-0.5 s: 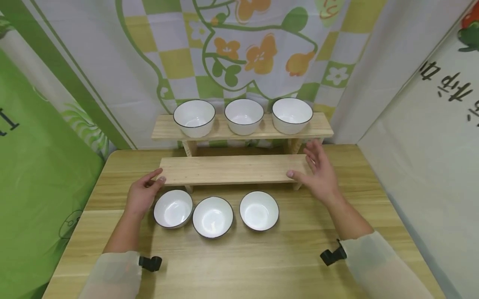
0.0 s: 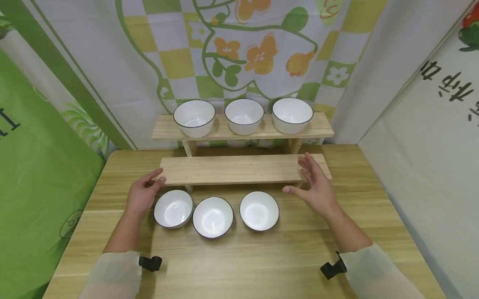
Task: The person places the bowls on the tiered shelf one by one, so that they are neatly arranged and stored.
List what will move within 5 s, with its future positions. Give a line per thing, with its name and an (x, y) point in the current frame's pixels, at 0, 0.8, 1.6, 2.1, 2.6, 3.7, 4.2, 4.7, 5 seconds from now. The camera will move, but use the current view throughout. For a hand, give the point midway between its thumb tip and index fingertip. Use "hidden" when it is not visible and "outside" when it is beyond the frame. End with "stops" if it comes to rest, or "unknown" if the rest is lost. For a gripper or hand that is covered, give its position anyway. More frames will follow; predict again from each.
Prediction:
white bowl with black rim: (259, 211) (259, 211) (259, 211) (260, 211) (260, 211) (270, 203) (279, 190) (284, 180) (287, 176)
right hand: (298, 169) (287, 190) (270, 211) (266, 212) (265, 211) (276, 202) (285, 191) (290, 180) (292, 176)

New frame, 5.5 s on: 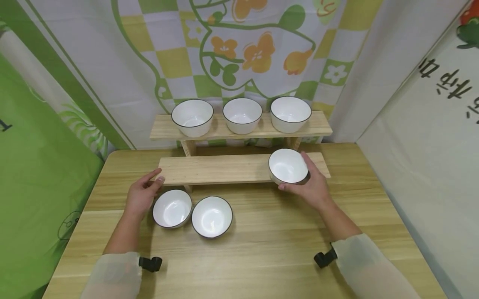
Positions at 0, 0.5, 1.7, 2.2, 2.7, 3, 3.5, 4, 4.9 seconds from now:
left hand: (166, 173) (167, 172) (167, 172) (167, 173) (166, 172) (165, 173) (160, 176) (166, 193) (174, 208)
right hand: (294, 167) (296, 162) (299, 161) (309, 165) (322, 161) (319, 163) stops

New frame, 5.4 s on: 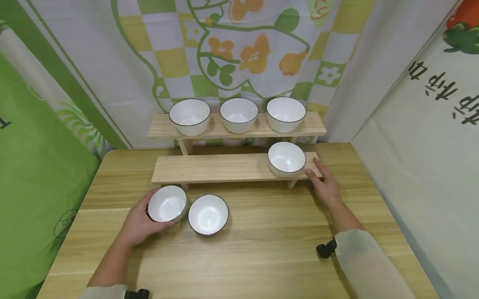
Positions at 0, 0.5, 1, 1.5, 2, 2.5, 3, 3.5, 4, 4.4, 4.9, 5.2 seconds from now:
white bowl with black rim: (168, 204) (169, 196) (178, 186) (193, 176) (208, 168) (220, 163) (232, 163) (239, 160) stops
left hand: (171, 205) (172, 196) (181, 185) (197, 175) (210, 167) (222, 161) (234, 161) (240, 159) (240, 158) (236, 157) (225, 162) (222, 167)

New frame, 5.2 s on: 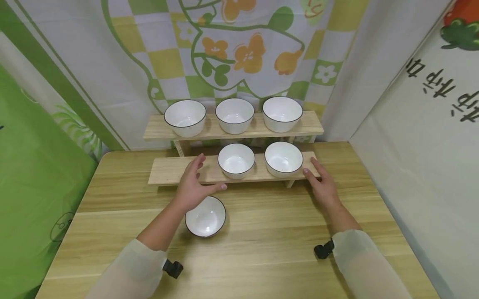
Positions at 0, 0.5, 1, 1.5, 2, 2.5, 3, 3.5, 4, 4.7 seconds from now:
white bowl with black rim: (205, 217) (205, 217) (205, 217) (205, 216) (205, 216) (205, 214) (198, 206) (186, 188) (183, 175) (189, 166)
left hand: (218, 168) (212, 186) (211, 206) (207, 214) (207, 216) (208, 215) (200, 206) (189, 189) (185, 175) (190, 165)

